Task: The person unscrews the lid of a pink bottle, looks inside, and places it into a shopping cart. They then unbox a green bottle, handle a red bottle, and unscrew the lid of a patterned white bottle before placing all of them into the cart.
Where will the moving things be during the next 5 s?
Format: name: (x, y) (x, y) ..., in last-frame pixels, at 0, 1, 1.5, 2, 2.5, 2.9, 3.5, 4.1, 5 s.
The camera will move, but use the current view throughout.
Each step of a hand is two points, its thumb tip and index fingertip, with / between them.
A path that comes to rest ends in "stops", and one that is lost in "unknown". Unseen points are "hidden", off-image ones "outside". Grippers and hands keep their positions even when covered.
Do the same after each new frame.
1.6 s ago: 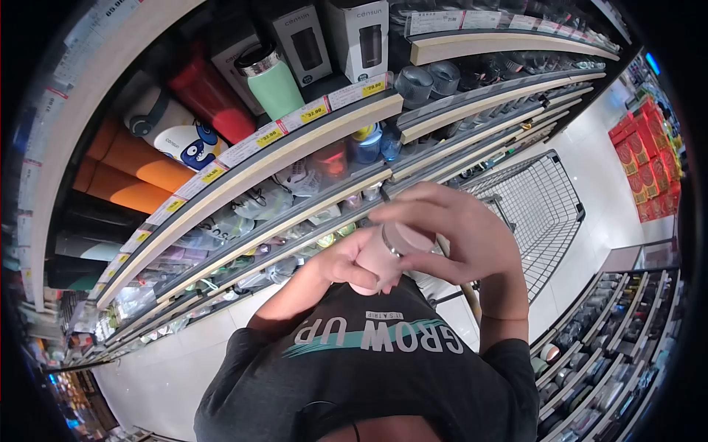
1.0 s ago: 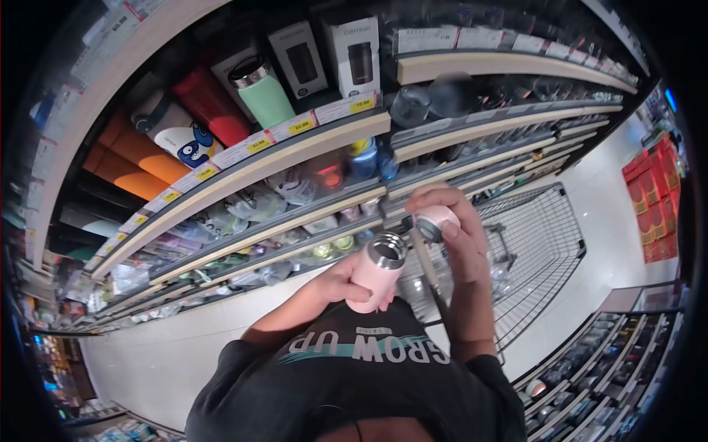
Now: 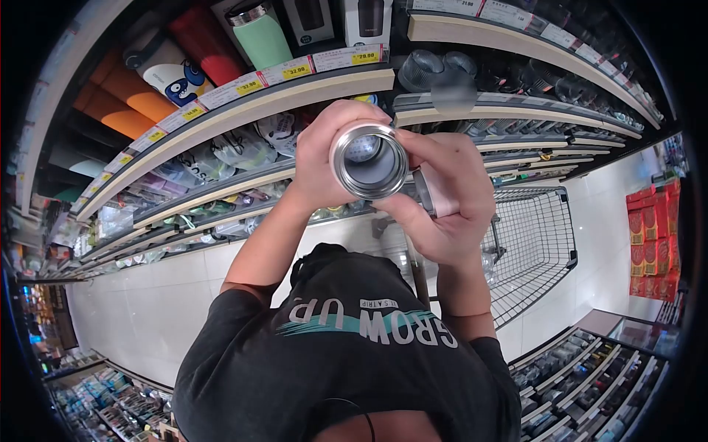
pink bottle: (368, 160) (361, 166) (364, 160) (368, 189) (306, 205) (321, 193) (311, 187) (283, 187) (224, 221)
pink bottle lid: (435, 191) (421, 196) (441, 168) (409, 153) (326, 174) (320, 167) (307, 162) (270, 165) (241, 193)
left hand: (396, 165)/(380, 117) (381, 164)/(370, 127) (375, 183)/(363, 132) (369, 226)/(377, 173) (315, 238)/(359, 188) (328, 216)/(329, 173) (325, 210)/(319, 156) (292, 210)/(280, 151) (238, 244)/(283, 212)
right hand: (372, 201)/(399, 136) (359, 205)/(379, 143) (465, 147)/(444, 109) (445, 132)/(420, 103) (316, 173)/(291, 159) (313, 173)/(322, 129) (297, 154)/(310, 133) (265, 160)/(272, 136) (220, 213)/(244, 162)

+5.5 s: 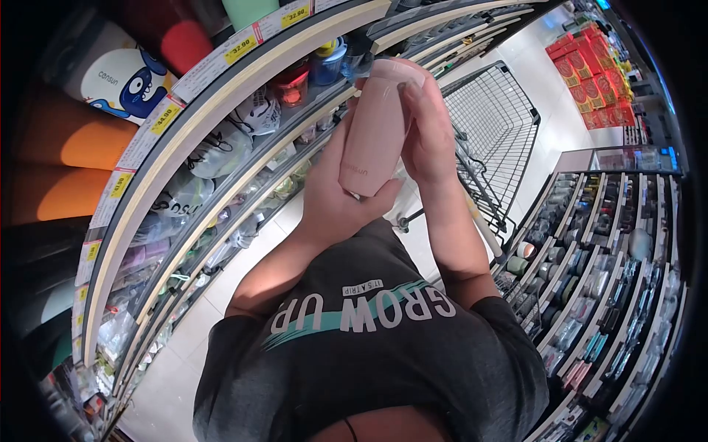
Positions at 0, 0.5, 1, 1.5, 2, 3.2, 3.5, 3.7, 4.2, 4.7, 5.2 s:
pink bottle: (374, 136) (436, 93) (494, 95) (439, 124) (418, 138) (429, 149) (429, 149) hidden hidden hidden hidden
pink bottle lid: (396, 76) (452, 59) (505, 84) hidden hidden (423, 141) (423, 141) hidden hidden hidden hidden
left hand: (397, 183)/(361, 108) (416, 127)/(419, 72) (475, 128)/(481, 85) (454, 137)/(456, 120) (452, 138)/(452, 121) (454, 146)/(455, 128) (448, 164)/(440, 154) (445, 182)/(431, 163) (422, 202)/(414, 180) (399, 206)/(406, 165) (361, 204)/(350, 171)
right hand: (409, 85)/(387, 63) (444, 83)/(455, 44) (492, 89)/(500, 78) (435, 128)/(439, 121) (421, 142)/(418, 138) (475, 153)/(471, 154) (460, 165)/(465, 160) (458, 168)/(461, 161) (446, 180)/(450, 172) (446, 62)/(463, 13) outside

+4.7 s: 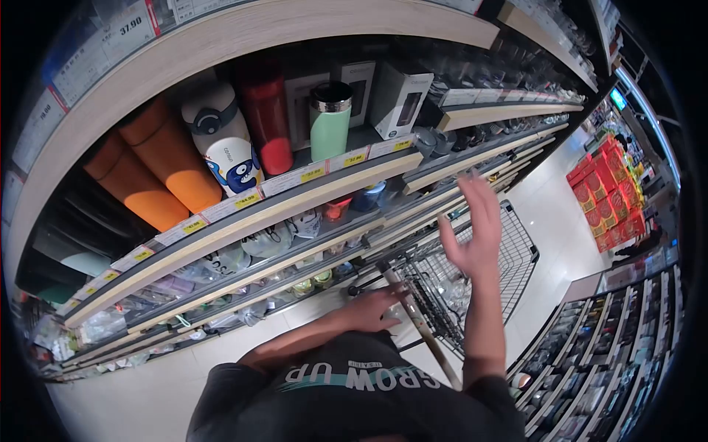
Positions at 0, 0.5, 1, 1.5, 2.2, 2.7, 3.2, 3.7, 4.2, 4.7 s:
white Censun bottle box: (354, 92) (351, 87) (354, 89) (383, 94) (371, 308) (348, 309) (351, 301) (352, 289) (332, 280) (342, 285)
left hand: (398, 322)/(410, 290) (366, 314)/(365, 287) (371, 309)/(370, 282) (378, 314)/(382, 286) (364, 328)/(360, 276) (347, 330)/(338, 291) (357, 326)/(351, 282) (351, 325)/(341, 273) (338, 316)/(327, 265) (345, 320)/(332, 267)
right hand: (447, 216)/(463, 180) (352, 88)/(342, 51) (358, 78)/(338, 31) (403, 121)/(393, 72) (377, 331)/(382, 279) (373, 328)/(362, 281) (396, 314)/(357, 278) (370, 223)/(350, 211) (357, 311)/(341, 289) (364, 306)/(363, 279)

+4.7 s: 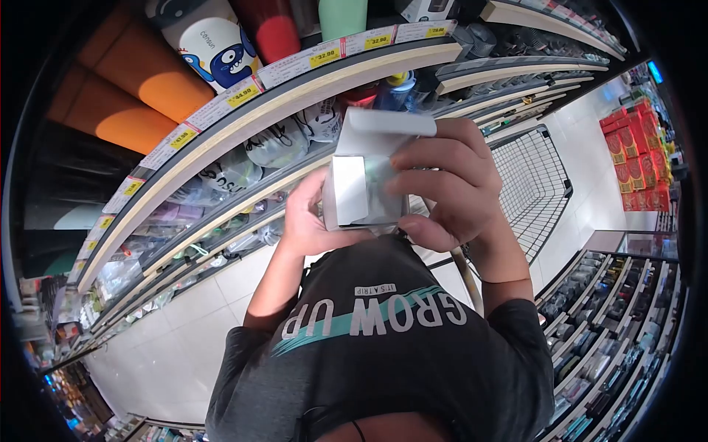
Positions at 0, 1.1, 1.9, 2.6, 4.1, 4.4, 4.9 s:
white Censun bottle box: (365, 190) (364, 159) (355, 181) (355, 166) (349, 181) (336, 192) (318, 203)
left hand: (369, 236)/(353, 170) (372, 180)/(333, 144) (346, 206)/(312, 167) (368, 190)/(324, 152) (361, 205)/(323, 170) (348, 214)/(316, 178) (341, 214)/(305, 184)
right hand: (396, 218)/(394, 179) (382, 182)/(383, 132) (345, 273)/(336, 253) (394, 185)/(408, 174) (362, 171)/(368, 143) (355, 183)/(358, 174) (311, 223)/(314, 191)

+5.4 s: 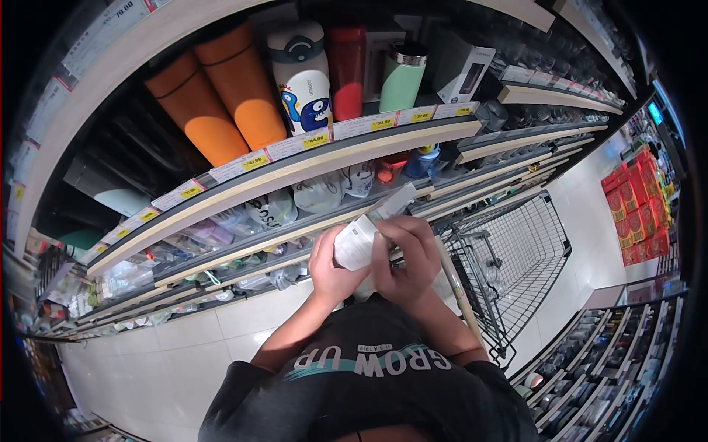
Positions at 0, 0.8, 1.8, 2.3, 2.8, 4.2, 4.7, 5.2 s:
white Censun bottle box: (363, 238) (386, 217) (410, 241) (403, 255) (410, 239) (486, 68) (438, 49) (429, 53)
left hand: (372, 253)/(347, 227) (383, 225)/(360, 200) (405, 285)/(398, 236) (398, 287)/(399, 241) (412, 263)/(406, 219) (414, 246)/(413, 212) (417, 245)/(414, 210) (422, 245)/(419, 211)
right hand: (380, 237)/(382, 223) (406, 210)/(405, 193) (411, 215)/(406, 183) (432, 225)/(400, 200) (420, 222)/(398, 191) (508, 87)/(501, 41) (456, 71)/(445, 37) (429, 52)/(410, 13)

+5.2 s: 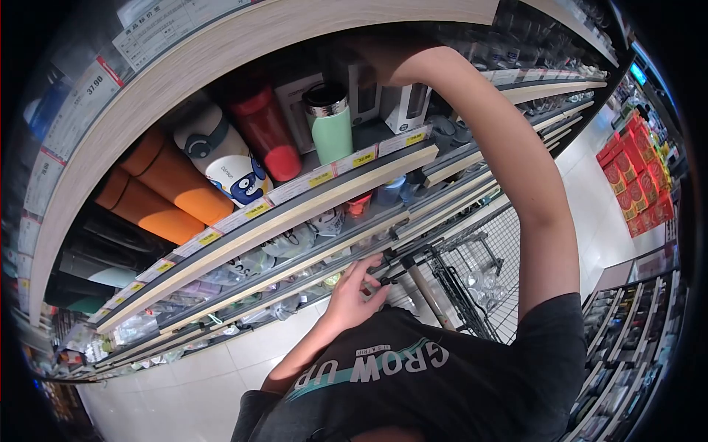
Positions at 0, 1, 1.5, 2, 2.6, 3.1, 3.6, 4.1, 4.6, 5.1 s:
mint green bottle with steel lid: (330, 124) (330, 124) (330, 124) (330, 124) (339, 124) (357, 289) (334, 309) (374, 379) (393, 344) (403, 333)
left hand: (386, 288)/(379, 254) (388, 289)/(384, 255) (388, 289)/(382, 256) (391, 294)/(386, 262) (374, 304)/(369, 274) (352, 329)/(322, 276) (343, 310)/(326, 289) (351, 403)/(405, 378) (401, 369)/(394, 342) (409, 359)/(401, 327)
right hand: (364, 79)/(336, 40) (343, 58)/(316, 30) (362, 78)/(349, 42) (346, 73)/(378, 78) (335, 135)/(369, 92) (376, 295)/(379, 237) (315, 321)/(328, 294) (375, 397)/(363, 384) (399, 358)/(406, 324) (418, 347)/(406, 317)

